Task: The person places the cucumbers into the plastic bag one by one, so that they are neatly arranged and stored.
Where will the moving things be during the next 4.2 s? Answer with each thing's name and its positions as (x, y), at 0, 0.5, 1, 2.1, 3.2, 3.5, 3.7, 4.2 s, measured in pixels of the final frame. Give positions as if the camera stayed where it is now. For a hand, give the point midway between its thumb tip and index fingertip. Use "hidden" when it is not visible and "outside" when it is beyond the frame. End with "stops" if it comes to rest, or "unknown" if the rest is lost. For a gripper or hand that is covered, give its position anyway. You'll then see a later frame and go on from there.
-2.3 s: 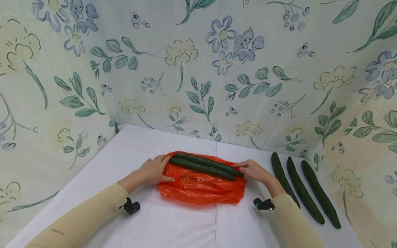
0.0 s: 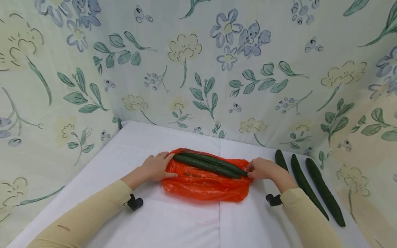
right hand: (252, 176) (252, 180) (252, 180) (248, 190) (246, 182) (246, 182) (245, 182) (244, 179)

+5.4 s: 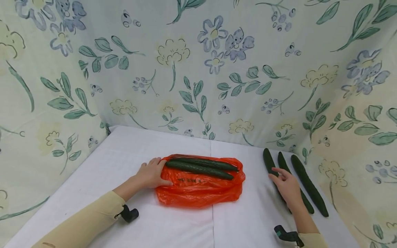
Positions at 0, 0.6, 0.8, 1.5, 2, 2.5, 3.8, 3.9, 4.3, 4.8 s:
dark green cucumber: (274, 175) (274, 175) (274, 175) (274, 175) (278, 181) (277, 180) (271, 174) (268, 173) (255, 168) (233, 167)
right hand: (275, 171) (286, 176) (287, 178) (287, 184) (286, 187) (285, 186) (279, 177) (277, 176) (263, 173) (245, 171)

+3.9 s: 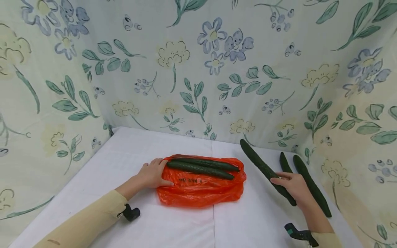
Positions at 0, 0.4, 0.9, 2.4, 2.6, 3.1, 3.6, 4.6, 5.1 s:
dark green cucumber: (267, 172) (254, 167) (233, 166) (197, 176) stops
right hand: (278, 176) (263, 173) (246, 171) (217, 179) (217, 179) (233, 181) (239, 182) (241, 176) (241, 171)

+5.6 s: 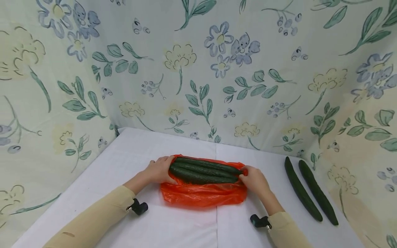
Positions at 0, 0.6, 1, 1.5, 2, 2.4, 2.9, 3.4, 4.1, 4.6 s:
right hand: (245, 174) (244, 173) (245, 174) (244, 176) (245, 177) (243, 177) (246, 174) (261, 172) (292, 176) (308, 181)

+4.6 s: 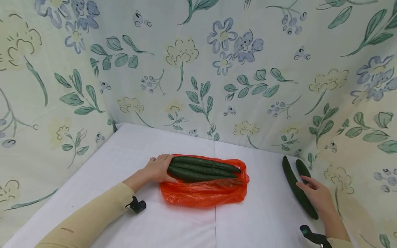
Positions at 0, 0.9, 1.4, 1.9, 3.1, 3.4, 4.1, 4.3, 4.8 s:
curved dark green cucumber: (297, 189) (297, 189) (296, 189) (293, 186) (258, 165) (245, 162) (217, 163) (211, 165) (206, 167)
right hand: (305, 180) (305, 193) (304, 194) (300, 191) (268, 172) (257, 169) (232, 168) (227, 169) (223, 171)

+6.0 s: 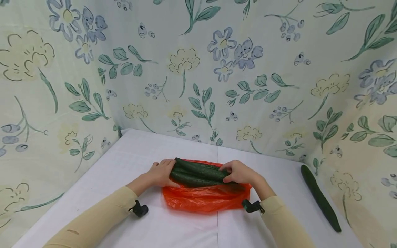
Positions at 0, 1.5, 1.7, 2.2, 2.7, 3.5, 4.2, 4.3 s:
right hand: (224, 177) (224, 172) (224, 172) (223, 171) (235, 169) (276, 173) (309, 182) (311, 184)

